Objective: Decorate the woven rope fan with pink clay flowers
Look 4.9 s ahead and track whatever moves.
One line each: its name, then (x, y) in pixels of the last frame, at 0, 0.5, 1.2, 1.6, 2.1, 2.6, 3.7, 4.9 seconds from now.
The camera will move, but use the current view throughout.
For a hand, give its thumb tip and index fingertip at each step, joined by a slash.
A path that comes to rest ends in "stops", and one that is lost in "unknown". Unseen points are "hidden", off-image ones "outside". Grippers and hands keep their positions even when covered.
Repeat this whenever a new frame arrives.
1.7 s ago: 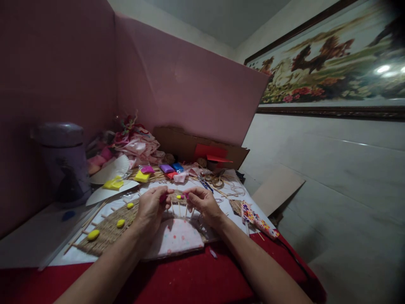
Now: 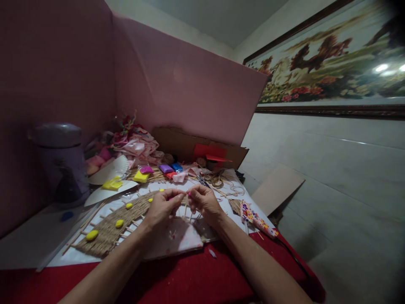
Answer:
left hand: (187, 194)/(186, 196) (189, 197)/(188, 197) (187, 195)/(187, 198) (186, 198)/(184, 202) (175, 195)/(177, 195) (175, 195)/(177, 191) (183, 194)/(183, 189) (180, 195)/(178, 191)
right hand: (191, 190)/(190, 194) (190, 190)/(190, 195) (187, 193)/(188, 195) (183, 197)/(186, 199) (193, 186)/(192, 190) (192, 187)/(192, 191) (198, 183)/(189, 189) (199, 182)/(194, 187)

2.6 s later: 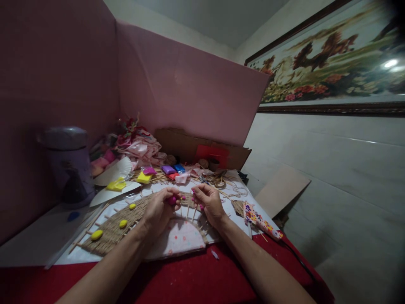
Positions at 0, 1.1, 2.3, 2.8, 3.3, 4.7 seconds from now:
pink clay lump: (172, 201) (176, 200) (172, 197) hidden hidden (162, 194)
small pink clay petal: (192, 192) (194, 192) (198, 188) (187, 189) (181, 193) (185, 193)
left hand: (177, 196)/(180, 192) (185, 194)/(185, 190) (182, 196)/(180, 192) unknown
right hand: (194, 188)/(194, 192) (200, 184)/(191, 190) (201, 183)/(197, 188) (184, 189)/(186, 189) (180, 193)/(180, 192) (193, 195)/(182, 193)

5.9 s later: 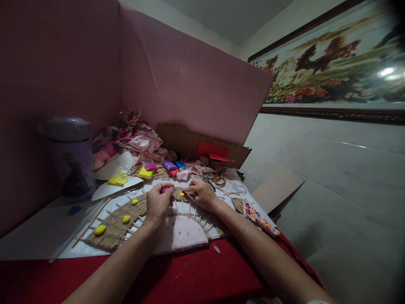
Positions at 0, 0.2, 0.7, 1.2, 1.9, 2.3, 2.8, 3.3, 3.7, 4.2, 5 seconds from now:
pink clay lump: (166, 190) (165, 189) (187, 192) (193, 193) (192, 191) (195, 192) (197, 190) stops
small pink clay petal: hidden hidden hidden hidden hidden hidden (184, 188) (184, 189) (186, 190) (191, 192) (183, 187)
left hand: (175, 188)/(173, 186) (175, 185)/(174, 184) (189, 189)/(189, 180) (193, 193)/(192, 193) (190, 190)/(188, 188) (192, 196)/(194, 194) (186, 185)/(184, 187) (187, 194)/(187, 187) (191, 193)/(189, 188) (197, 194)/(197, 192) (185, 186)/(184, 183)
right hand: (188, 194)/(182, 192) (190, 193)/(182, 191) (184, 198)/(185, 190) (191, 196)/(189, 188) (193, 192)/(194, 189) (192, 193)/(190, 189) (201, 186)/(198, 184) (203, 184)/(199, 185) (201, 186)/(198, 184) (195, 192)/(195, 189) (199, 188)/(199, 188)

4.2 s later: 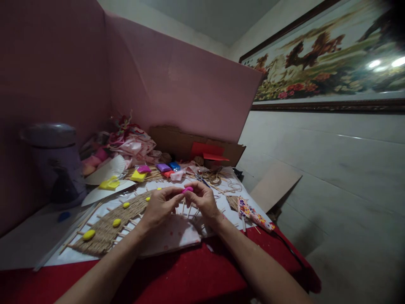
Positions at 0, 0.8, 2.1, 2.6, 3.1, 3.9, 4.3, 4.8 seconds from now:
small pink clay petal: (182, 192) (173, 187) (177, 190) (173, 189) (169, 189) (172, 189) stops
left hand: (187, 194)/(188, 192) (175, 186)/(175, 183) (180, 192)/(176, 187) (178, 189)/(172, 189) (171, 190)/(171, 189) (172, 188)/(173, 187) (171, 191)/(173, 191) (172, 191)/(174, 192)
right hand: (185, 192)/(185, 188) (189, 188)/(189, 187) (192, 185)/(192, 185) (192, 185)/(192, 184) (191, 186)/(189, 185) stops

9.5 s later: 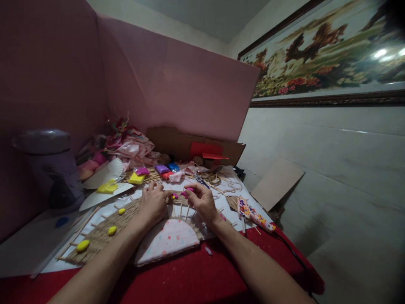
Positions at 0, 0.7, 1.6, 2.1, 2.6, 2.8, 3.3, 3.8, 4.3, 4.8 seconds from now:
left hand: (165, 196)/(173, 196) (167, 194)/(172, 195) (168, 195)/(171, 196) (166, 195)/(170, 197) (165, 196)/(170, 198) (166, 192)/(172, 190) (185, 193)/(187, 192) (187, 192)/(185, 191) (184, 195)/(182, 196) (178, 185)/(177, 186)
right hand: (185, 190)/(184, 189) (185, 191)/(184, 190) (185, 190)/(184, 190) (185, 190)/(185, 190) (185, 190)/(185, 189) (187, 188)/(185, 187) (185, 189)/(186, 187) (184, 191)/(183, 190) (181, 194)/(184, 193) (191, 184)/(192, 184)

